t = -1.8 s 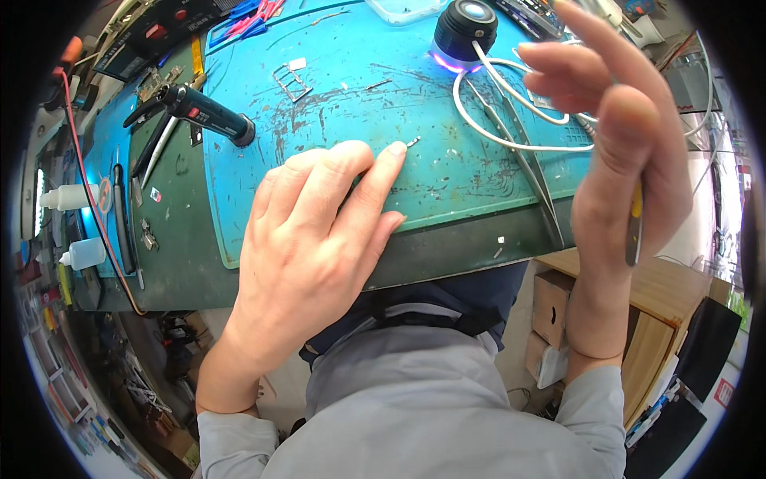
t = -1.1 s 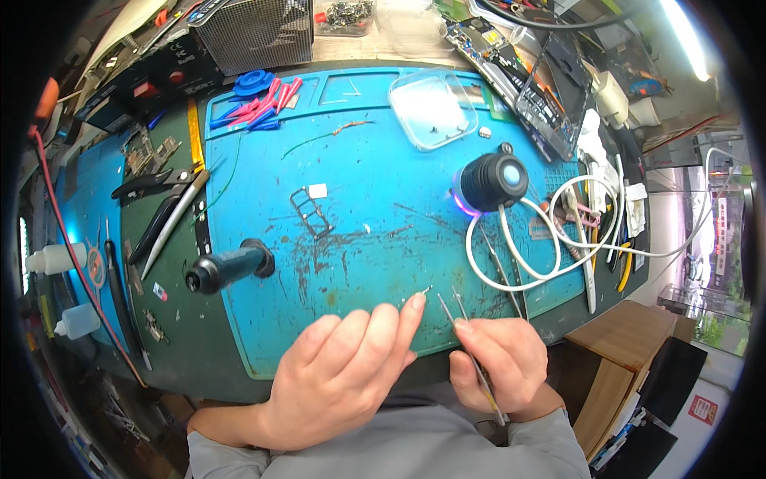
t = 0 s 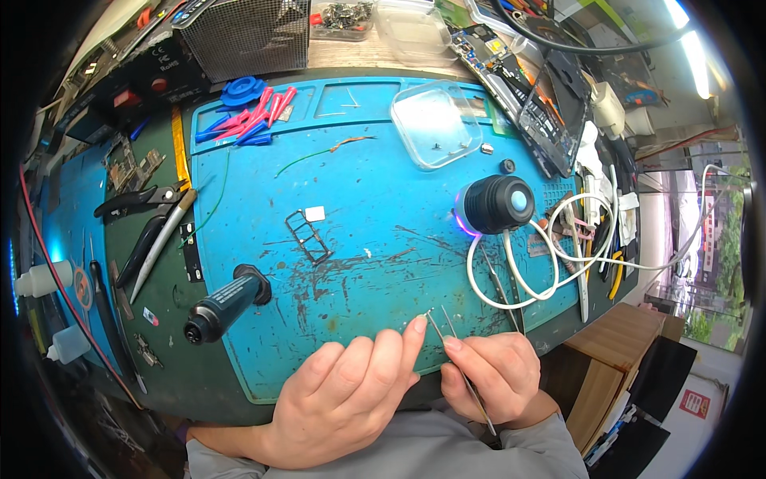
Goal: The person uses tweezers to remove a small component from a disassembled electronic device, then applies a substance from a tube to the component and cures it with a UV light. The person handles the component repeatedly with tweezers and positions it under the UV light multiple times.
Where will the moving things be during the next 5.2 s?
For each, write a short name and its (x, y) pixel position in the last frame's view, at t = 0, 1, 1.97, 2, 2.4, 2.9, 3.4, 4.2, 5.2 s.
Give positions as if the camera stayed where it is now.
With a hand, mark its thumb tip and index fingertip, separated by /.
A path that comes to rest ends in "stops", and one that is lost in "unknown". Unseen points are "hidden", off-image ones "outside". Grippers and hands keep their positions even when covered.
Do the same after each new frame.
metal tweezers with yellow marking: (466, 378) (462, 374) (462, 371) (462, 370) (461, 371) (467, 375) hidden hidden (558, 379)
black UV lamp with white cable: (496, 205) (496, 205) (496, 205) (496, 205) (496, 205) (496, 205) (496, 205) (476, 302) (438, 316)
left hand: (406, 372)/(408, 327) (405, 372)/(406, 328) (394, 366)/(409, 323) (394, 366)/(409, 323) (393, 367)/(408, 325) (394, 366)/(408, 324) (383, 361)/(403, 320) (369, 337)/(395, 310) (375, 342)/(372, 352)
right hand: (446, 359)/(448, 339) (446, 358)/(446, 339) (444, 353)/(447, 334) (445, 353)/(447, 334) (444, 353)/(445, 334) (445, 361)/(450, 342) (492, 286)/(556, 209) (460, 320)/(494, 273) (539, 435)/(566, 354)

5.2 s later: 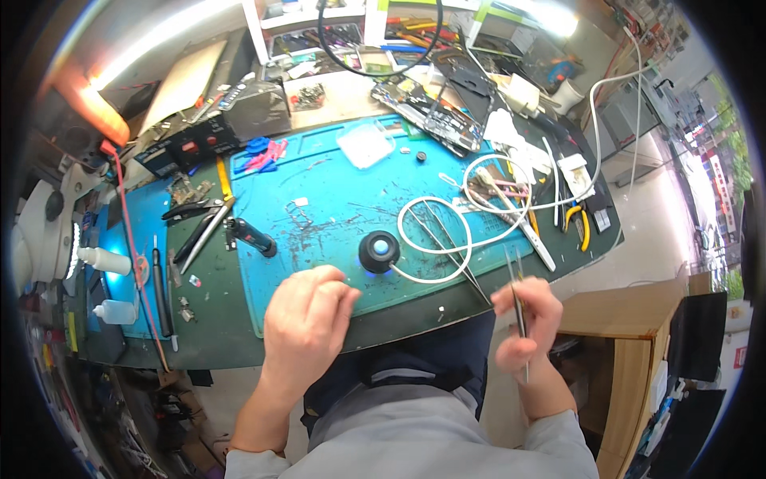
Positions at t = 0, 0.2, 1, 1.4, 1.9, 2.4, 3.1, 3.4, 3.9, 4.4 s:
metal tweezers with yellow marking: (519, 311) (457, 337) (208, 273) (233, 261) (230, 260) stops
left hand: (349, 294)/(342, 292) (367, 330)/(357, 315) (226, 305)/(206, 273) (236, 281)/(226, 259) (237, 276)/(225, 252) (208, 275)/(190, 252) (207, 278)/(193, 254) stops
right hand: (508, 362)/(514, 283) (427, 347)/(435, 332) (420, 321)/(395, 300) (436, 310)/(417, 290) (438, 305)/(420, 287) (378, 285)/(374, 227) (381, 274)/(375, 225) stops

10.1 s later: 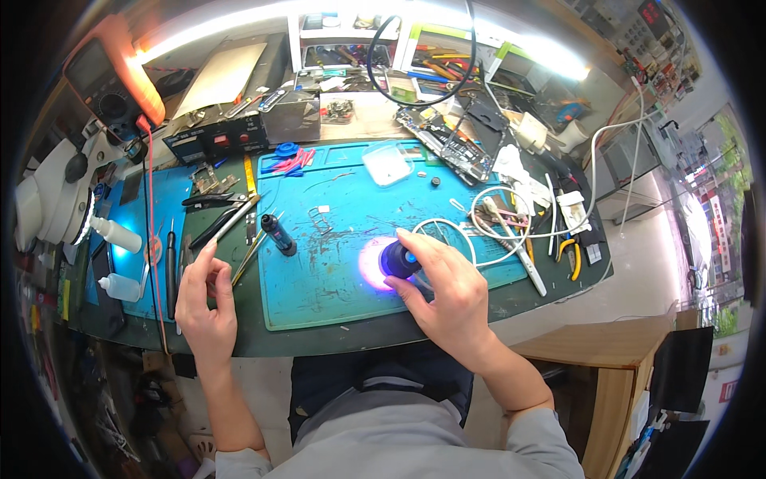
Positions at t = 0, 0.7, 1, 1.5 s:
black UV lamp with white cable: (400, 260) (607, 198) (553, 185) (526, 186)
left hand: (223, 269)/(212, 239) (217, 273)/(205, 247) (289, 318)/(281, 295) (334, 382)/(346, 381)
right hand: (394, 279)/(403, 231) (594, 201)/(615, 182) (539, 193)/(556, 169) (482, 350)/(502, 339)

